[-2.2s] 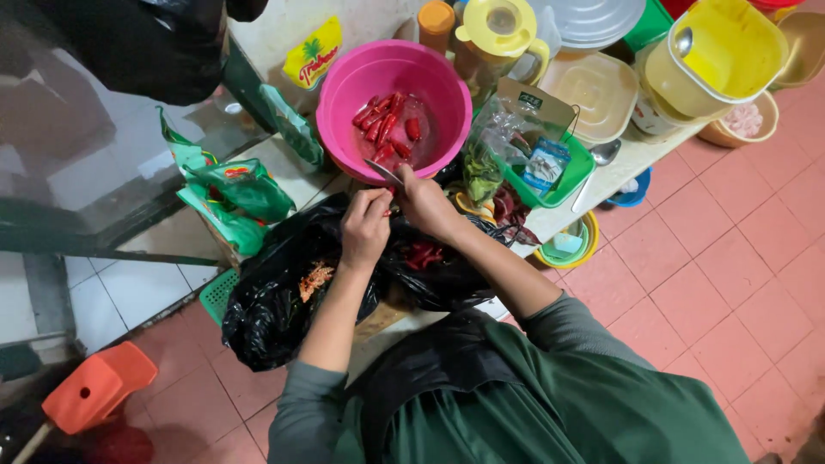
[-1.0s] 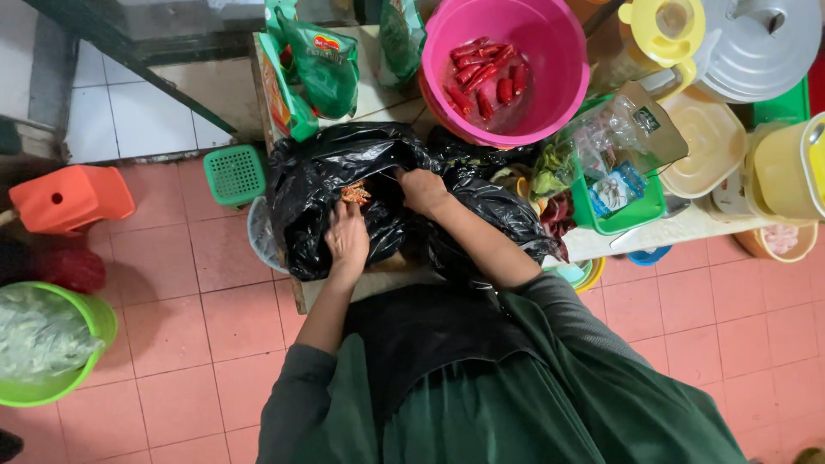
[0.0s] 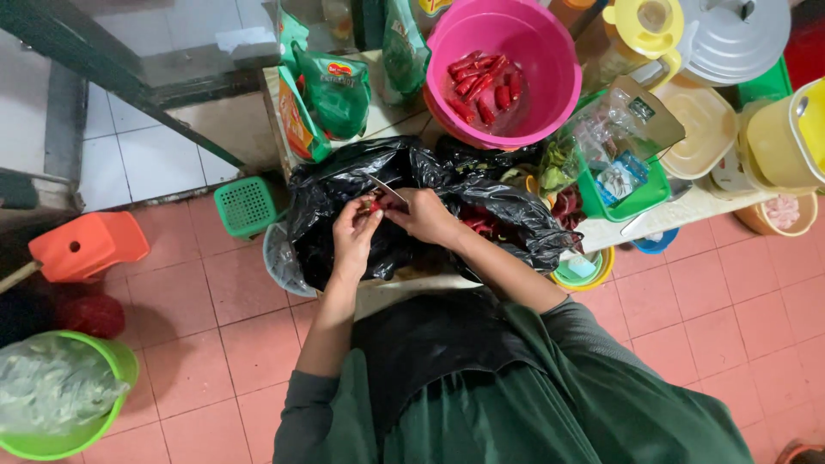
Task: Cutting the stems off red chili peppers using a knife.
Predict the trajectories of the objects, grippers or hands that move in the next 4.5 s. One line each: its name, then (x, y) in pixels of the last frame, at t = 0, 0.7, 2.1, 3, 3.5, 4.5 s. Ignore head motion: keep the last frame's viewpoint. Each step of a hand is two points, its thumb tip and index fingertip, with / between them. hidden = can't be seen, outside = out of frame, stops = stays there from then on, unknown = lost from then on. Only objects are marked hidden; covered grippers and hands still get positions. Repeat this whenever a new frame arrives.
red-handled knife: (398, 197) (428, 208) (418, 224) (402, 213) (399, 213) (435, 228)
red chili pepper: (374, 206) (394, 217) (387, 213) (379, 201) (383, 202) (375, 198)
left hand: (379, 214)/(373, 202) (405, 222)/(398, 210) (394, 218)/(392, 209) (385, 207)/(381, 196) (386, 208)/(384, 199) (381, 211)/(375, 205)
right hand: (387, 214)/(381, 197) (406, 204)/(408, 207) (403, 216)/(398, 204) (401, 216)/(412, 214) (393, 218)/(405, 213) (418, 221)/(420, 218)

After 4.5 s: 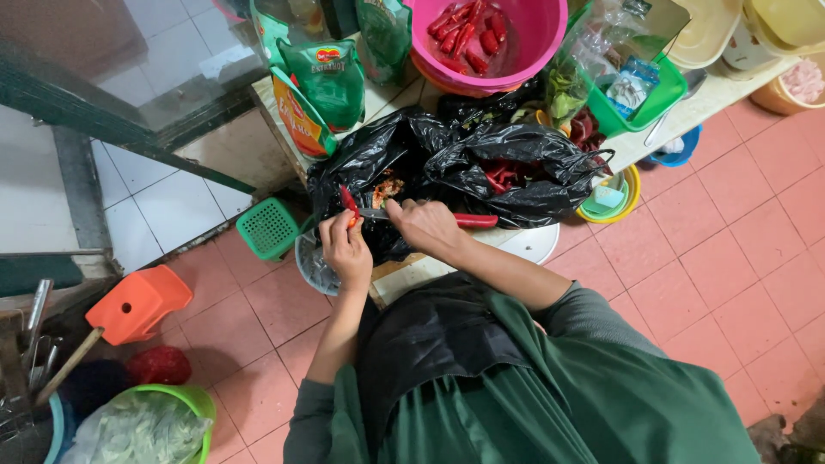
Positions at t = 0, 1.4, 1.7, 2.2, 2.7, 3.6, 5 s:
red-handled knife: (419, 217) (406, 206) (410, 212) (382, 218) (415, 214) (404, 214) (424, 200)
red chili pepper: (349, 204) (372, 213) (380, 218) (369, 214) (361, 200) (370, 240) hidden
black plastic bag with scraps: (374, 178) (374, 178) (374, 178) (374, 178) (374, 178) (357, 202) (369, 181)
left hand: (359, 215)/(351, 211) (375, 215)/(359, 194) (365, 209)/(364, 207) (358, 209)/(356, 212) (345, 205)/(342, 208) (370, 247)/(369, 245) (396, 218)/(387, 205)
right hand: (400, 214)/(402, 210) (388, 210)/(385, 202) (391, 206)/(392, 211) (383, 221)/(376, 196) (401, 187)/(392, 178) (399, 219)/(395, 216) (397, 200)/(395, 197)

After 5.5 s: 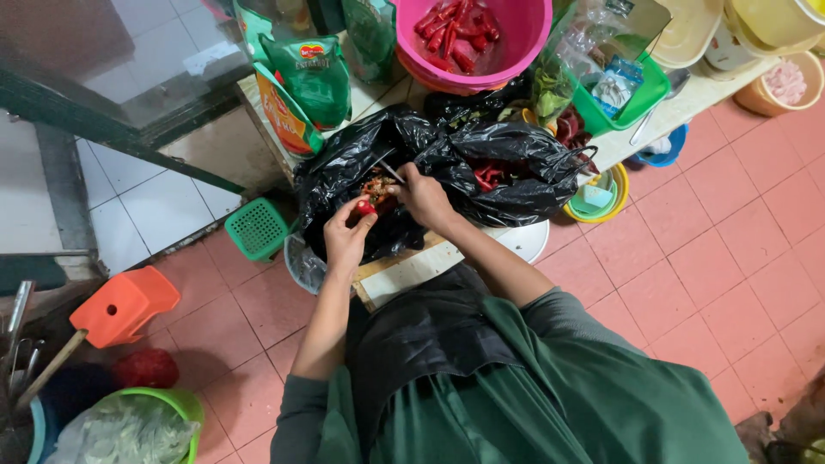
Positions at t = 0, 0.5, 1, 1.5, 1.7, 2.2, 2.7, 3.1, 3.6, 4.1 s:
red-handled knife: (397, 178) (379, 212) (436, 225) (397, 210) (408, 209) (394, 227) (408, 213) (399, 206) (407, 215) (388, 218)
red chili pepper: (365, 208) (358, 204) (350, 205) (360, 201) (374, 192) (364, 200) (374, 208) (368, 201) (379, 210) (354, 208)
left hand: (377, 214)/(369, 198) (367, 208)/(357, 200) (362, 205)/(351, 195) (367, 209)/(358, 198) (377, 214)/(371, 210) (369, 208)/(356, 207) (370, 208)/(354, 196) (372, 208)/(352, 190) (375, 218)/(374, 196) (370, 216)/(351, 196)
right hand: (390, 188)/(399, 181) (381, 219)/(378, 202) (398, 221)/(407, 215) (393, 221)/(398, 218) (386, 209)/(382, 201) (384, 228)/(375, 192) (395, 211)/(383, 193) (380, 216)/(382, 201) (390, 197)/(385, 205) (389, 219)/(376, 203)

